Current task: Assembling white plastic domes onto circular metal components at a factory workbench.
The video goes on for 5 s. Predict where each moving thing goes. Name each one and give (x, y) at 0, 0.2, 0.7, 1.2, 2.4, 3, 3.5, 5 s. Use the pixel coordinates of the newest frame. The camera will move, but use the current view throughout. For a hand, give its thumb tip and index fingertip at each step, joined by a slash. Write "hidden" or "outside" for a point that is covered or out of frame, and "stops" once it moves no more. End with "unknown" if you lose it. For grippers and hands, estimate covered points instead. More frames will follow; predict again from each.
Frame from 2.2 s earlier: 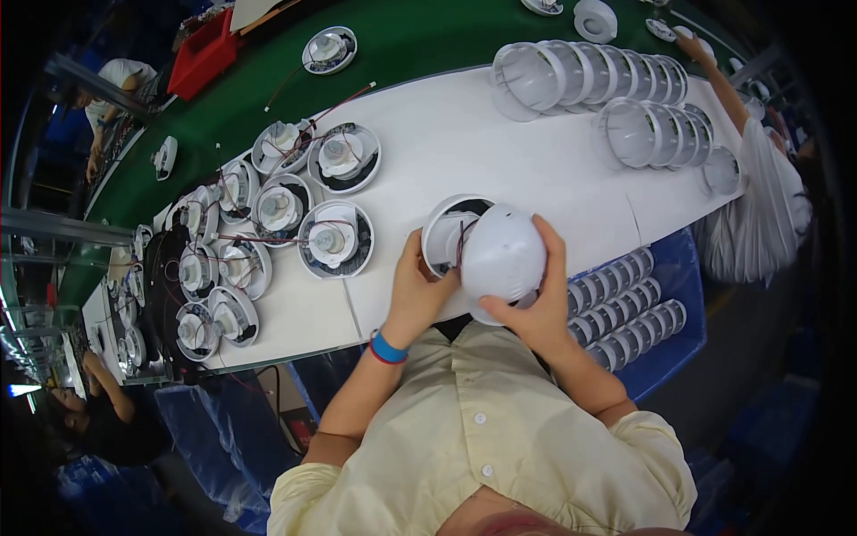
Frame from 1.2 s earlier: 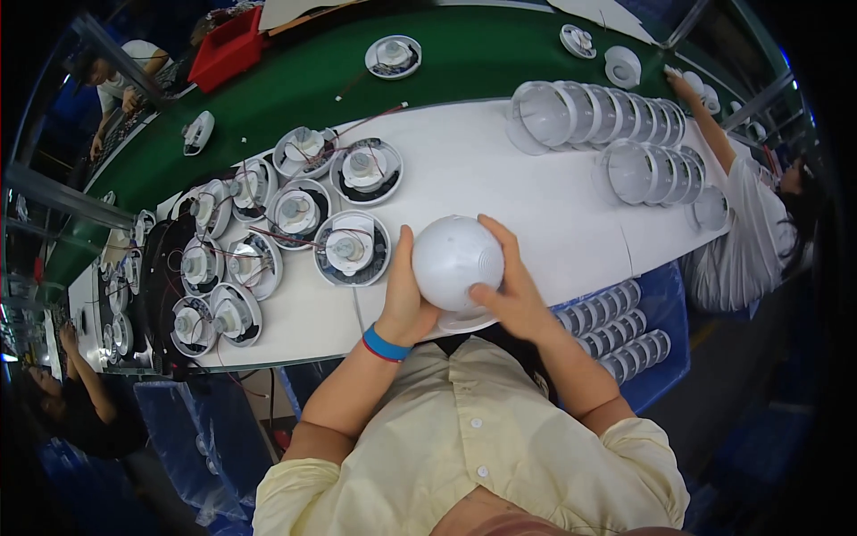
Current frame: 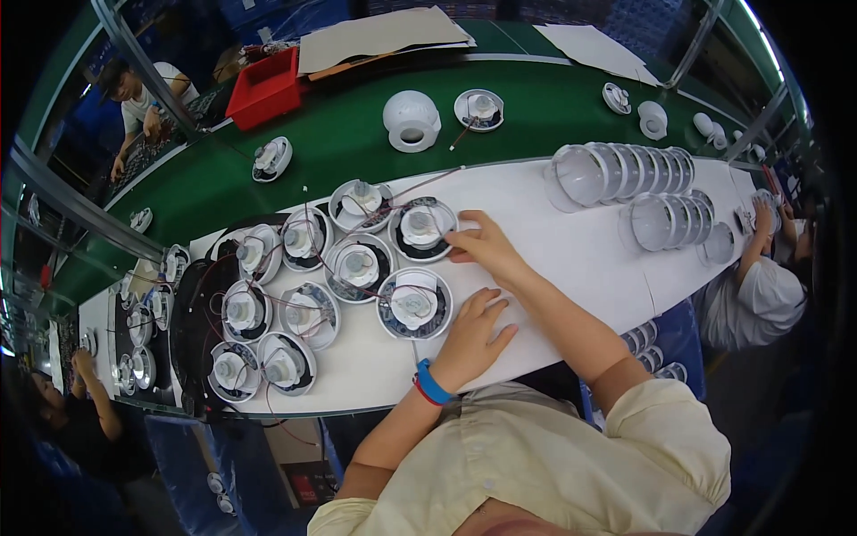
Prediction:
round base with electronics and wire: (423, 229) (456, 228) (503, 293) (508, 287) (508, 287) (508, 287) (518, 294) (529, 282)
white plastic dome: (574, 177) (574, 177) (574, 177) (577, 229) (576, 328) (586, 291) (603, 295) (605, 266)
left hand: (515, 330)/(507, 302) (503, 348)/(501, 320) (552, 359)/(565, 340) (556, 363)/(569, 355) (547, 302)/(546, 297) (475, 277)/(469, 252) (496, 317)/(477, 268) (525, 322)/(492, 266)
right hand: (454, 235)/(460, 218) (476, 212)/(474, 209) (487, 248)/(480, 250) (596, 226)/(583, 196) (584, 351)/(559, 280) (565, 325)/(580, 258) (573, 321)/(602, 263) (546, 309)/(550, 303)

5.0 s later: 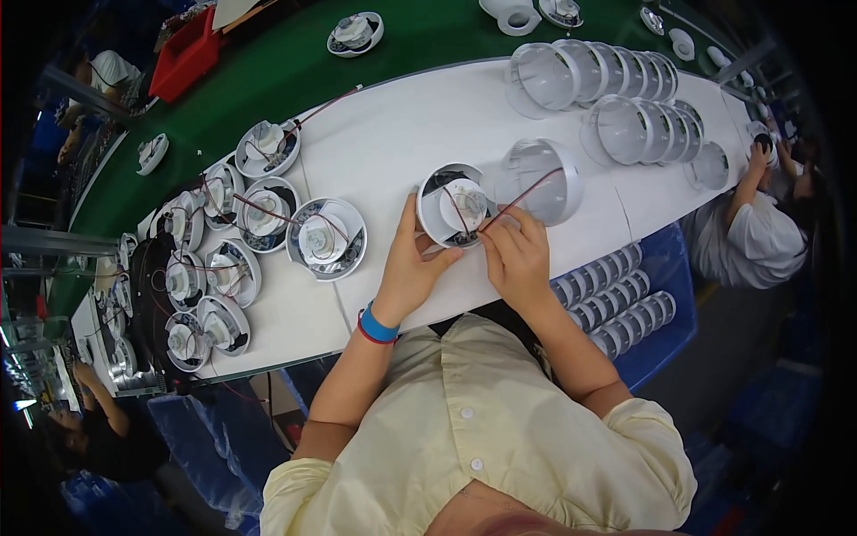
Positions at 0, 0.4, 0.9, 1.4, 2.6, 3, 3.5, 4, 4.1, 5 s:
round base with electronics and wire: (455, 205) (449, 202) (454, 195) (445, 190) (412, 162) (375, 196) (357, 198) (349, 23) outside outside
white plastic dome: (541, 182) (541, 182) (541, 182) (541, 182) (456, 165) (415, 200) (376, 197) (352, 35) (413, 6) (413, 6)
left hand: (460, 251)/(418, 188) (457, 249)/(418, 189) (450, 243)/(416, 187) (446, 240)/(419, 187) (444, 204)/(402, 154) (379, 185)/(413, 150) (372, 170)/(427, 171) (300, 273)/(280, 261) (309, 268)/(288, 255) (403, 249)/(422, 229)
right hand: (485, 234)/(487, 228) (470, 240)/(475, 236) (475, 235)/(478, 232) (464, 233)/(467, 230) (441, 214)/(500, 139) (432, 234)/(470, 158) (441, 167)/(434, 133) (394, 8)/(440, 4) (409, 32)/(453, 19) (549, 52)/(554, 27)

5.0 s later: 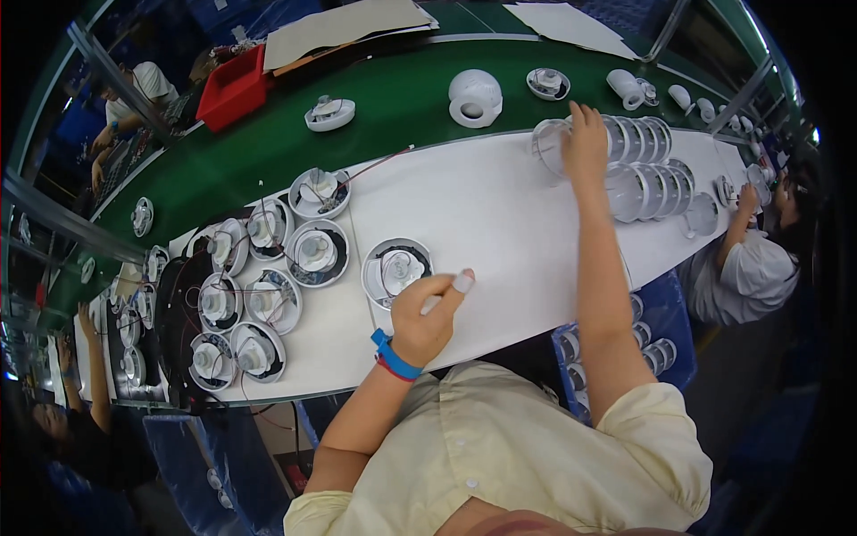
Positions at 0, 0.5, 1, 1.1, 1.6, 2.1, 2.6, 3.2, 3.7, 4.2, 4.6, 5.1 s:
round base with electronics and wire: (398, 272) (398, 272) (398, 272) (398, 272) (398, 272) (398, 272) (405, 280) (421, 272) (425, 266) (423, 285) (419, 281) (427, 287)
white plastic dome: (552, 146) (526, 247) (482, 261) (483, 285) (482, 290) (484, 298) (487, 272) (463, 281) (471, 286) (455, 287) stops
left hand: (443, 291)/(464, 273) (426, 264)/(417, 256) (433, 261)/(424, 262) (438, 259)/(428, 261) (443, 267)/(437, 260) (445, 275)/(440, 272) (380, 291)/(369, 275) (447, 299)/(417, 259) (451, 295)/(422, 259) (405, 281)/(428, 244) (379, 271)/(413, 235) (385, 271)/(418, 242)
right hand: (559, 126)/(564, 104) (542, 274)/(541, 210) (517, 244)/(470, 213) (517, 269)/(461, 230) (499, 292)/(460, 237) (502, 295)/(455, 246) (483, 308)/(480, 232) (445, 319)/(488, 244) (452, 322)/(492, 244) (447, 323)/(475, 251) (450, 310)/(460, 237) (441, 319)/(460, 246)

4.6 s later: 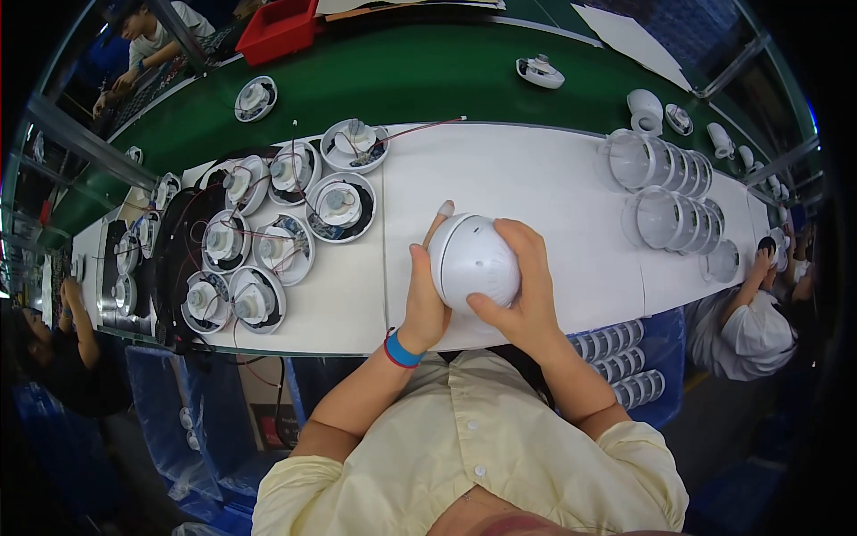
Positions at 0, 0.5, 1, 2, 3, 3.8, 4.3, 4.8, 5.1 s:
round base with electronics and wire: (442, 257) (434, 270) (456, 233) (626, 95) stops
white plastic dome: (479, 265) (459, 275) (463, 240) (627, 102) stops
round base with electronics and wire: (340, 206) (340, 206) (340, 206) (361, 210) (419, 239) stops
white plastic dome: (629, 159) (629, 159) (629, 159) (629, 159) (571, 233) (496, 291) (497, 294) (492, 297) (485, 300)
left hand: (411, 239)/(450, 209) (416, 240)/(455, 217) (427, 198)/(468, 207) (341, 262)/(336, 238) (442, 249)/(437, 242) (467, 263)/(464, 259) (463, 268)/(464, 261) (461, 269)/(460, 266) (460, 275)/(459, 269)
right hand: (475, 296)/(503, 223) (464, 304)/(502, 233) (494, 222)/(487, 195) (402, 203)/(400, 195) (581, 258)/(591, 198) (529, 301)/(483, 238) (523, 306)/(484, 241) (519, 303)/(477, 243) (513, 308)/(471, 247)

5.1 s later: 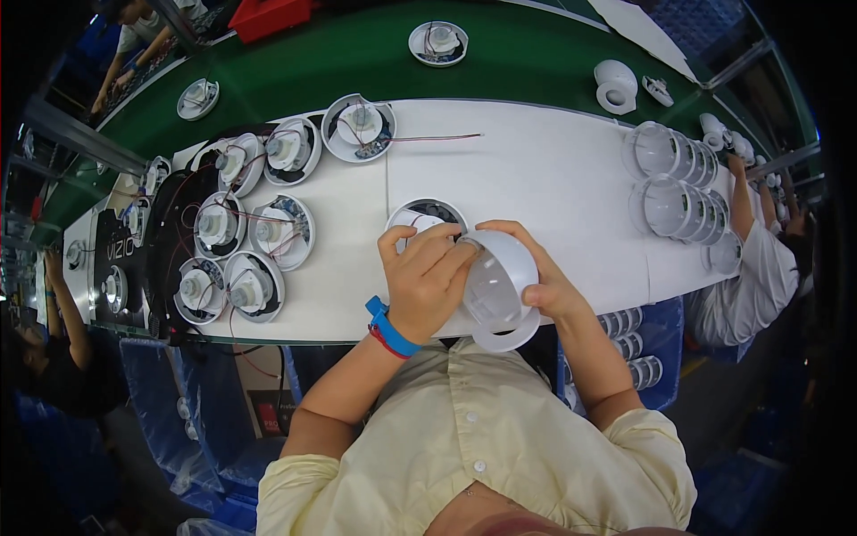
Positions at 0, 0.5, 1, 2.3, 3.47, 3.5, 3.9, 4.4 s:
round base with electronics and wire: (427, 222) (429, 239) (445, 227) (537, 95) (625, 65) stops
white plastic dome: (501, 285) (505, 245) (501, 250) (540, 106) (627, 73) stops
round base with electronics and wire: (358, 127) (358, 127) (358, 127) (358, 127) (440, 223) (445, 225) (464, 232) (459, 228)
left hand: (471, 257)/(472, 252) (409, 263)/(386, 216) (457, 263)/(422, 203) (448, 170)/(489, 190) (429, 247)/(429, 230) (434, 253)/(433, 235) (447, 260)/(444, 239) (445, 256)/(439, 233)
right hand: (530, 295)/(482, 228) (493, 285)/(513, 203) (461, 294)/(527, 222) (562, 101)/(554, 88) (486, 203)/(482, 190) (487, 230)/(484, 217) (495, 261)/(493, 252) (485, 265)/(482, 257)

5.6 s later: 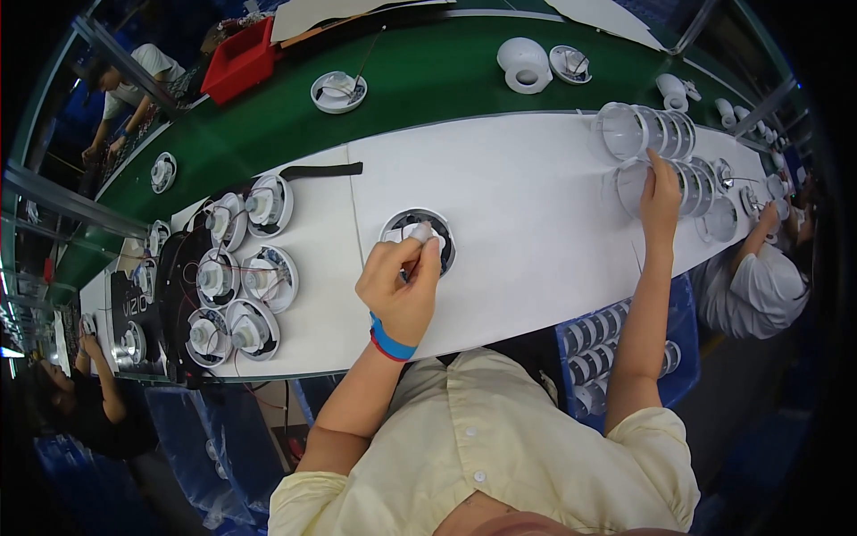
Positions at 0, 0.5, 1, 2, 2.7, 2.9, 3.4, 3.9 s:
round base with electronics and wire: (418, 236) (418, 236) (418, 236) (422, 250) (425, 242) (427, 254) (399, 260) (394, 269)
white plastic dome: (635, 188) (562, 231) (488, 279) (493, 251) (459, 253) (461, 254) (431, 262) (434, 266)
left hand: (432, 242)/(424, 231) (452, 244)/(442, 247) (454, 242)/(445, 238) (400, 272)/(370, 230) (448, 277)/(402, 219) (456, 288)/(434, 227) (367, 236)/(418, 216) (368, 240)/(421, 228)
right hand: (652, 173)/(649, 153) (571, 258)/(580, 191) (521, 278)/(476, 221) (488, 282)/(496, 208) (445, 290)/(491, 213) (451, 292)/(484, 215) (425, 308)/(448, 217) (437, 312)/(438, 217)

